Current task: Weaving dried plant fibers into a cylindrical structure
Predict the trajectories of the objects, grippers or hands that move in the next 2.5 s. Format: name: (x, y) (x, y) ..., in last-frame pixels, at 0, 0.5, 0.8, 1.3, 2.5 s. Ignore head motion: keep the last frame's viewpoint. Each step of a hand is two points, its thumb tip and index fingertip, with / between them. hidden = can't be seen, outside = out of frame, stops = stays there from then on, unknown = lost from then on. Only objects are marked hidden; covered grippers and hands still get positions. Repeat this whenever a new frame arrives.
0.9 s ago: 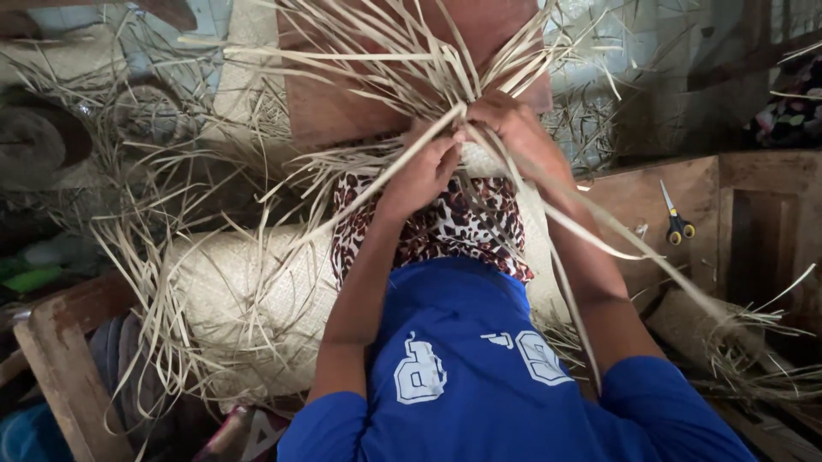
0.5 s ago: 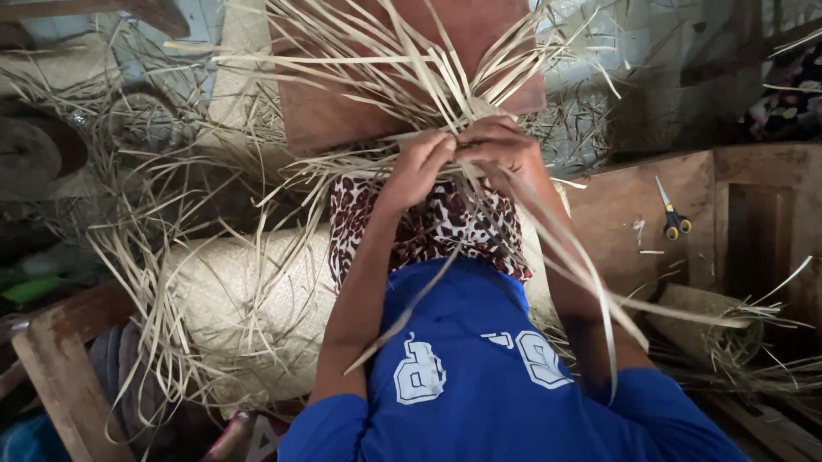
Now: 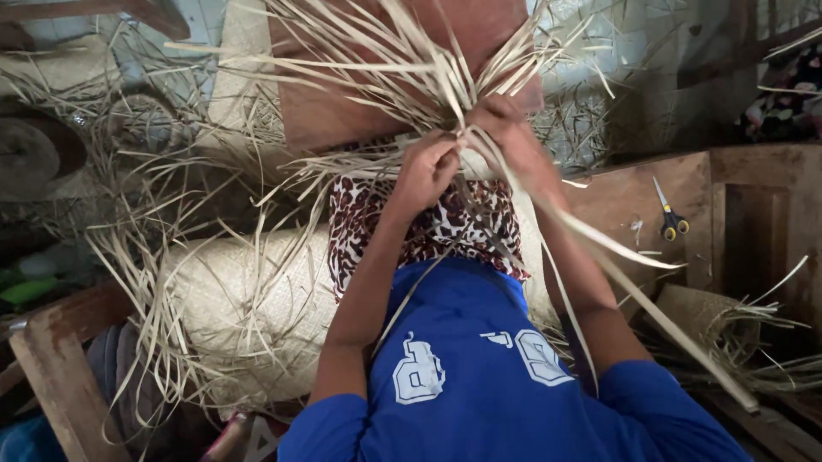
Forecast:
right hand: (461, 143)/(465, 135) (468, 135)/(459, 129) (475, 143)/(477, 136) (472, 134)/(466, 130) (493, 176)/(481, 131)

